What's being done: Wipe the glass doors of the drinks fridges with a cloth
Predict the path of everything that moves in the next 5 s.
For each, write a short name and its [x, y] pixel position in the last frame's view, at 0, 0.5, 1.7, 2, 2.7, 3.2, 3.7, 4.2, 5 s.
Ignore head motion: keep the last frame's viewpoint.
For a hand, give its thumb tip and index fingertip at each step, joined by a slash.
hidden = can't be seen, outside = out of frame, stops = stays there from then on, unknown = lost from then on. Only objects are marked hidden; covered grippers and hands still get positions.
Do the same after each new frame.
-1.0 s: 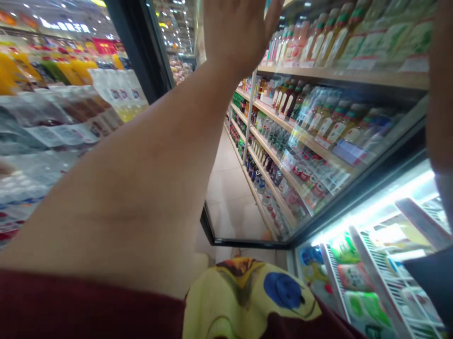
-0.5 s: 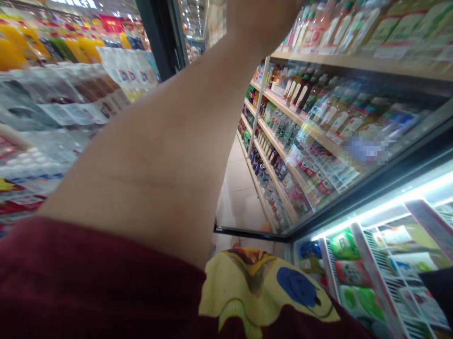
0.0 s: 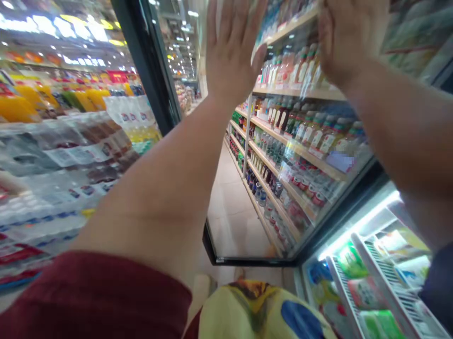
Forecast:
beige cleaning cloth: hidden outside [377, 16] outside [375, 38] [351, 65] [287, 119] [257, 129] [233, 131]
left hand: [269, 45]/outside [273, 50]/outside [264, 59]/outside [267, 56]/[253, 0] [251, 119]/[253, 76] [241, 133]/[241, 101] [239, 130]/[237, 104] [233, 137]/[236, 113] [245, 152]/[241, 136]
right hand: [264, 104]/[250, 104] [373, 2]/outside [334, 43]/[343, 2] [337, 46]/[337, 8] [340, 74]/[342, 42] [319, 101]/[317, 74] [277, 141]/[267, 124] [246, 143]/[244, 121] [279, 142]/[284, 124]

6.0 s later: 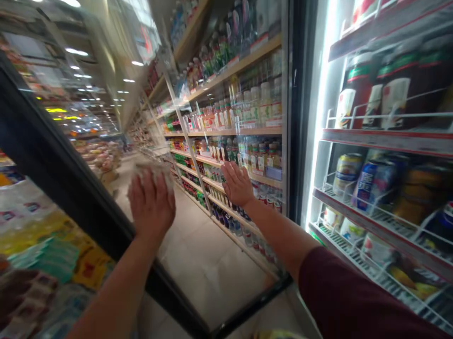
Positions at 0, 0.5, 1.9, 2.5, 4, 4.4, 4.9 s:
beige cleaning cloth: [151, 180] [171, 158] [187, 109] [145, 171] [187, 136] [181, 115] [210, 106]
left hand: [174, 196]/[163, 177] [187, 178]/[185, 159] [189, 127]/[177, 125] [174, 197]/[163, 175] [205, 161]/[204, 138] [203, 147]/[197, 120] [213, 132]/[217, 104]
right hand: [223, 184]/[219, 168] [227, 173]/[219, 159] [241, 161]/[235, 145] [241, 162]/[234, 145] [241, 162]/[235, 146] [240, 136]/[237, 117] [238, 118]/[241, 94]

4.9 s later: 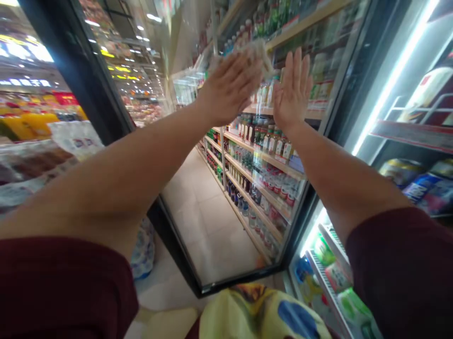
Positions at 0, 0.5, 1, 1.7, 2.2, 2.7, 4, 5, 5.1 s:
beige cleaning cloth: [251, 62] [248, 74] [238, 69] [187, 27] [221, 76] [211, 60] [151, 33] [188, 177] [199, 191]
left hand: [247, 94]/[259, 63] [245, 105]/[257, 80] [233, 98]/[246, 70] [218, 92]/[222, 47] [218, 107]/[229, 76] [210, 103]/[217, 75] [188, 100]/[183, 60] [196, 191]/[199, 175] [197, 197]/[205, 184]
right hand: [277, 83]/[288, 57] [276, 81]/[289, 51] [277, 80]/[291, 52] [268, 81]/[281, 56] [270, 81]/[282, 56] [268, 82]/[281, 57] stops

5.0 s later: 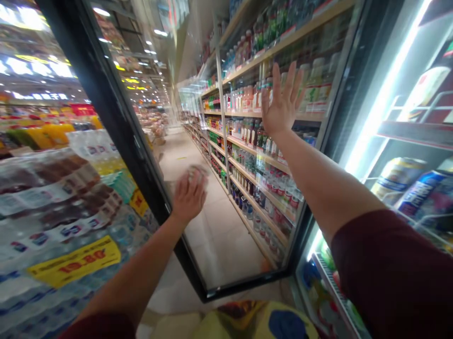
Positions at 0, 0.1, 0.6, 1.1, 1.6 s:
beige cleaning cloth: [194, 180] [204, 193] [193, 198] [198, 182] [171, 142]
left hand: [201, 193]/[204, 178] [202, 200]/[210, 187] [202, 208]/[203, 194] [206, 193]/[207, 177] [195, 163]/[182, 141]

